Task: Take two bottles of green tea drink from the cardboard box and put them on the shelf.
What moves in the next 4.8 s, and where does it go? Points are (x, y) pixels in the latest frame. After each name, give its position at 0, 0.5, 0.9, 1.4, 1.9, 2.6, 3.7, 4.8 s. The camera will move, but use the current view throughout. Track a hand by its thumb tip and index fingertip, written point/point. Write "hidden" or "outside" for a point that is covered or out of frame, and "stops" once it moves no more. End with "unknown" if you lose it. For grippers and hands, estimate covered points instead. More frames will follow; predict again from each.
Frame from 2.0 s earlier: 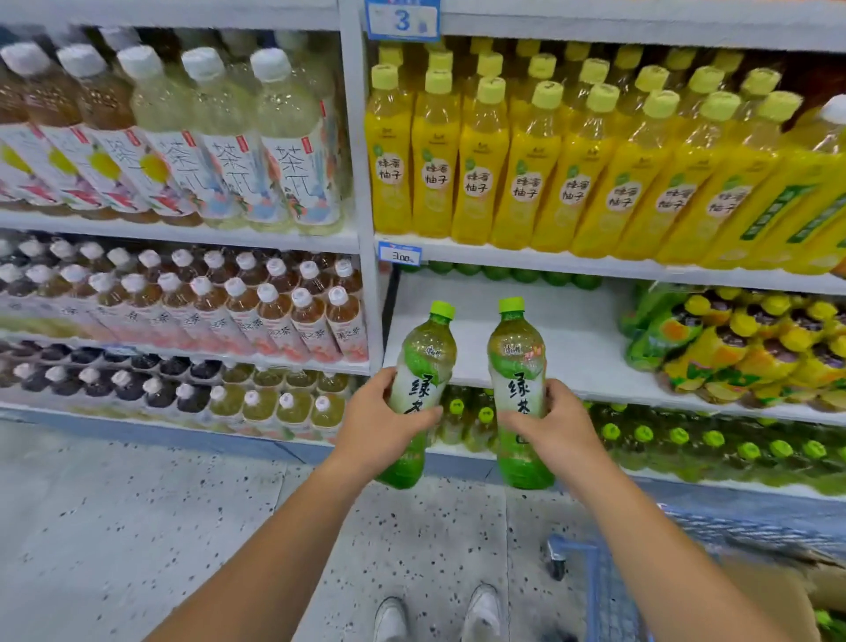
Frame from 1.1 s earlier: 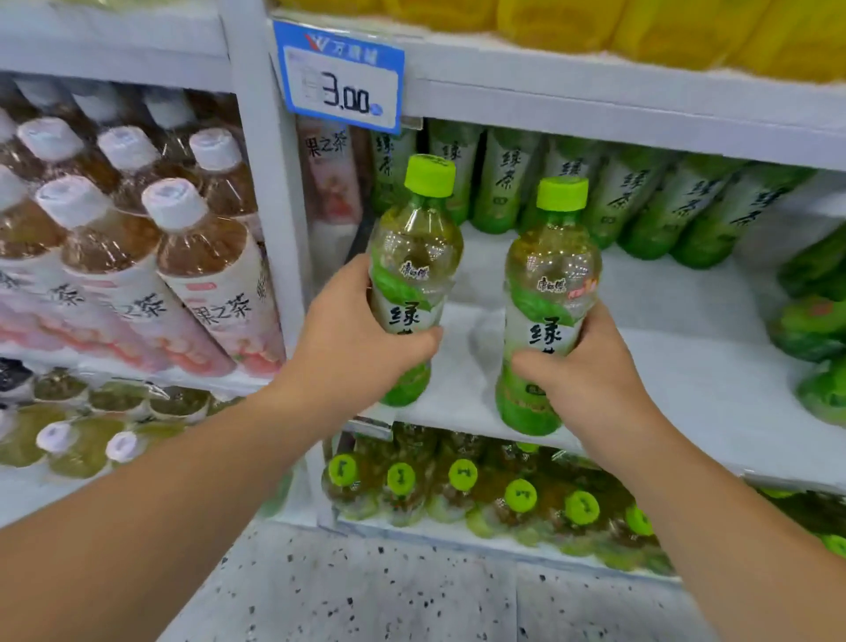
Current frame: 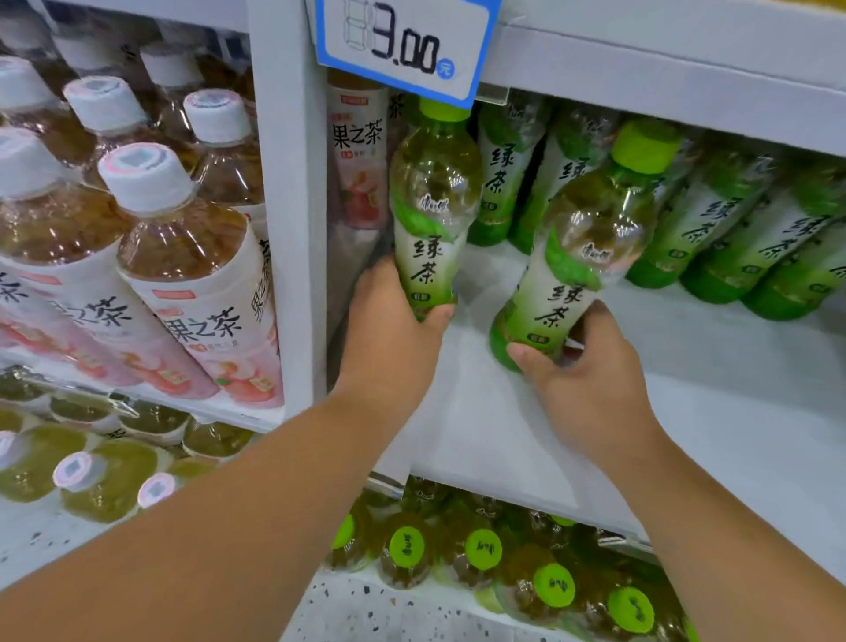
green tea bottle: (431, 218) (438, 188) (427, 187) (427, 185) (428, 184) (423, 221) stops
green tea bottle: (576, 252) (526, 199) (512, 194) (506, 195) (504, 198) (493, 233) stops
left hand: (452, 301)/(418, 265) (445, 260)/(407, 212) (436, 256)/(404, 235) (435, 253)/(404, 227) (426, 264)/(398, 237) (429, 333)/(410, 305) unknown
right hand: (509, 346)/(544, 302) (483, 277)/(511, 249) (473, 264)/(494, 246) (462, 269)/(493, 248) (472, 272)/(500, 247) (500, 341)/(514, 320) unknown

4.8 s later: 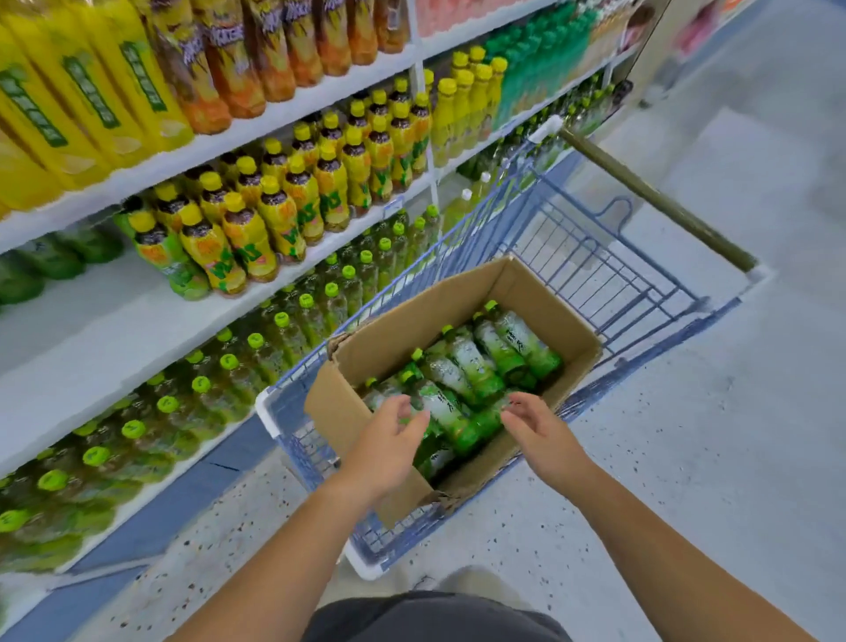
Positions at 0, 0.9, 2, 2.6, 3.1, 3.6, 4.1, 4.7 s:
green tea bottle: (440, 408) (442, 399) (460, 390) (434, 354) (366, 344) (237, 423) outside outside
green tea bottle: (524, 340) (519, 326) (516, 340) (489, 338) (439, 328) (332, 366) (80, 466) outside
left hand: (424, 403)/(410, 389) (457, 389)/(430, 394) (473, 385)/(438, 363) (453, 353)/(440, 354) (387, 346)/(376, 343) (269, 420)/(247, 405) (5, 541)/outside outside
right hand: (501, 409)/(505, 393) (527, 338)/(534, 334) (509, 355)/(512, 351) (481, 361)/(487, 351) (426, 353)/(441, 339) (328, 393)/(337, 368) (93, 486)/(108, 458) outside

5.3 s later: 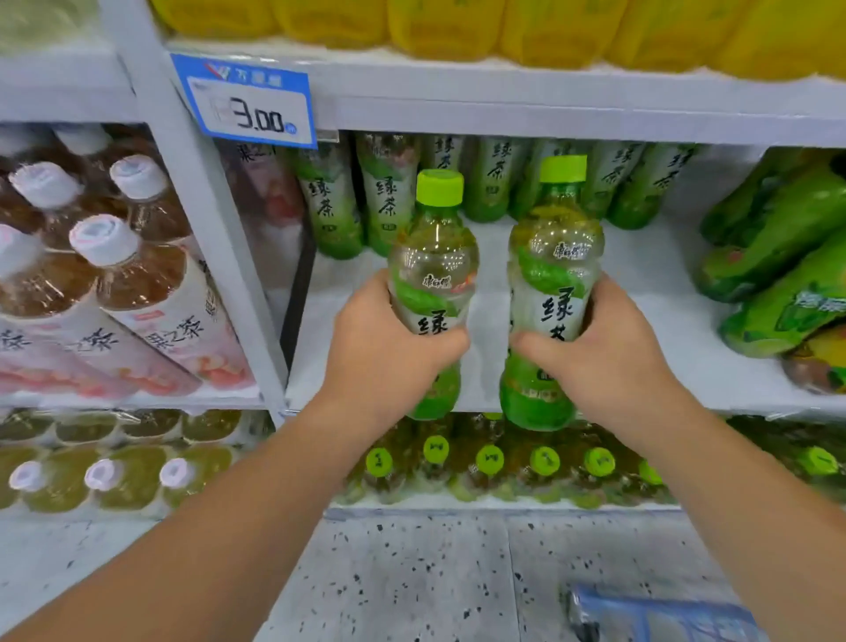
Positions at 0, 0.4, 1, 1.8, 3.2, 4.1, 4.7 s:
green tea bottle: (432, 294) (449, 248) (441, 246) (443, 200) (441, 192) (446, 215) (446, 215)
green tea bottle: (549, 294) (552, 265) (550, 260) (514, 199) (508, 193) (502, 212) (502, 212)
left hand: (465, 325)/(439, 293) (481, 290)/(451, 246) (448, 326)/(426, 290) (445, 253)/(424, 262) (447, 234)/(436, 259) (437, 306)/(426, 315) (489, 529)/(474, 468)
right hand: (510, 332)/(542, 290) (496, 311)/(540, 253) (502, 335)/(526, 300) (488, 252)/(501, 233) (491, 238)/(500, 226) (515, 317)/(516, 304) outside/(737, 544)

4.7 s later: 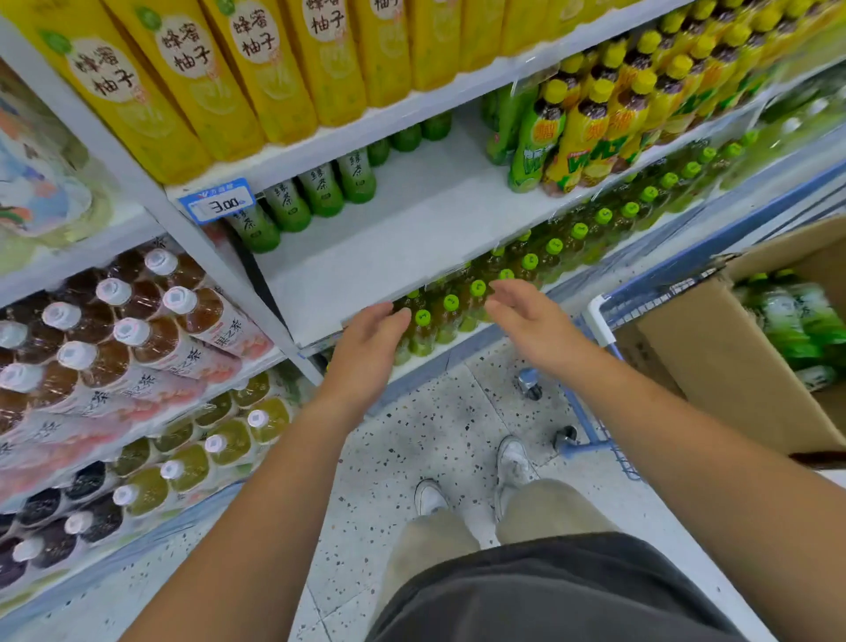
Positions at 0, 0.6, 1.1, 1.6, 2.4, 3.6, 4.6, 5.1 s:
green tea bottle: hidden (789, 320) (789, 320) (789, 320) (791, 315) (799, 317) (801, 294) (673, 324)
green tea bottle: hidden (824, 315) (824, 315) (824, 315) (816, 312) outside outside (815, 308)
left hand: (404, 303)/(399, 299) (653, 341)/(609, 314) outside outside (794, 316)/(782, 321) (832, 326)/(799, 320) (838, 298)/(799, 281) (705, 330)/(658, 307)
right hand: (490, 296)/(490, 278) (751, 371)/(733, 341) outside outside (815, 312)/(821, 314) outside/(841, 312) outside (782, 317)/(778, 303)

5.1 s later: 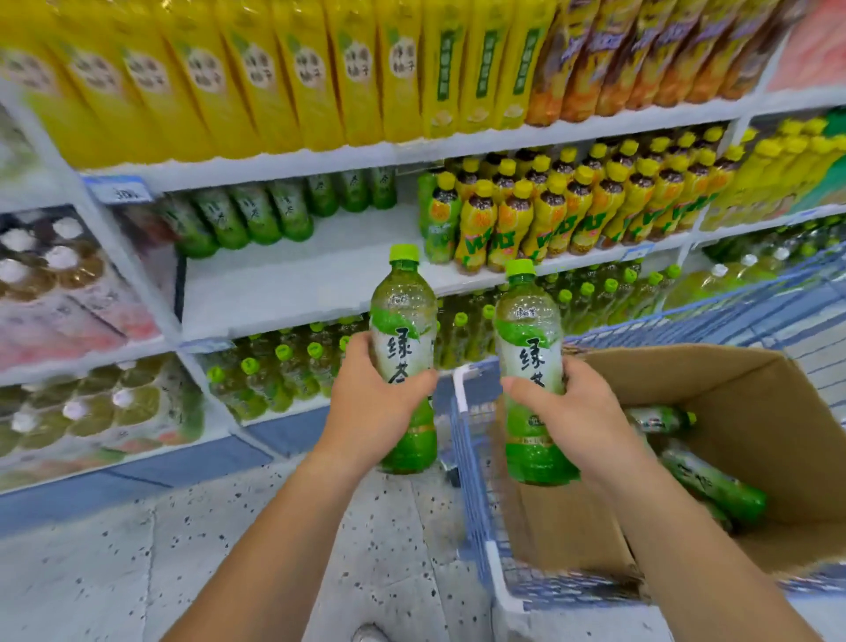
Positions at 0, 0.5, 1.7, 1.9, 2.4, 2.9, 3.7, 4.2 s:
green tea bottle: (404, 357) (304, 319) (321, 228) (324, 213) (327, 199) stops
green tea bottle: (533, 373) (389, 321) (377, 229) (370, 212) (362, 195) stops
left hand: (429, 369)/(396, 339) (329, 330)/(303, 308) (333, 276)/(319, 255) (337, 261)/(319, 246) (339, 238)/(323, 233) (334, 231)/(316, 230) stops
right hand: (498, 373)/(512, 366) (373, 332)/(386, 320) (362, 273)/(374, 249) (359, 257)/(372, 233) (354, 229)/(365, 211) stops

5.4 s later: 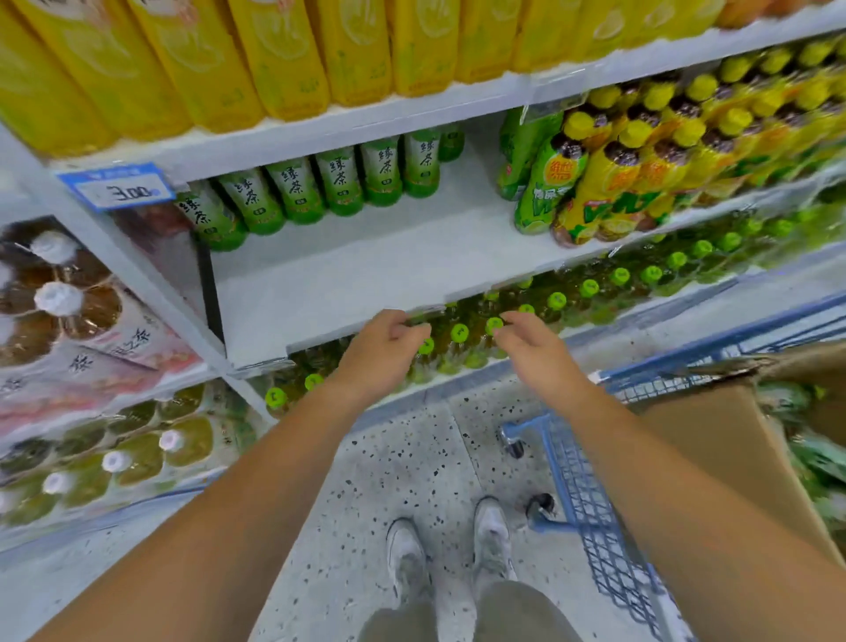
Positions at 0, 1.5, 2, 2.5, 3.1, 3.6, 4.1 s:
green tea bottle: hidden outside (722, 464) (695, 458) (816, 472) outside outside
green tea bottle: hidden outside outside (825, 459) outside outside outside
left hand: (429, 322)/(414, 313) outside (769, 455)/(713, 471) (746, 463)/(684, 467) outside/(802, 473) outside outside
right hand: (498, 331)/(502, 316) outside outside (839, 485)/(833, 453) outside outside outside

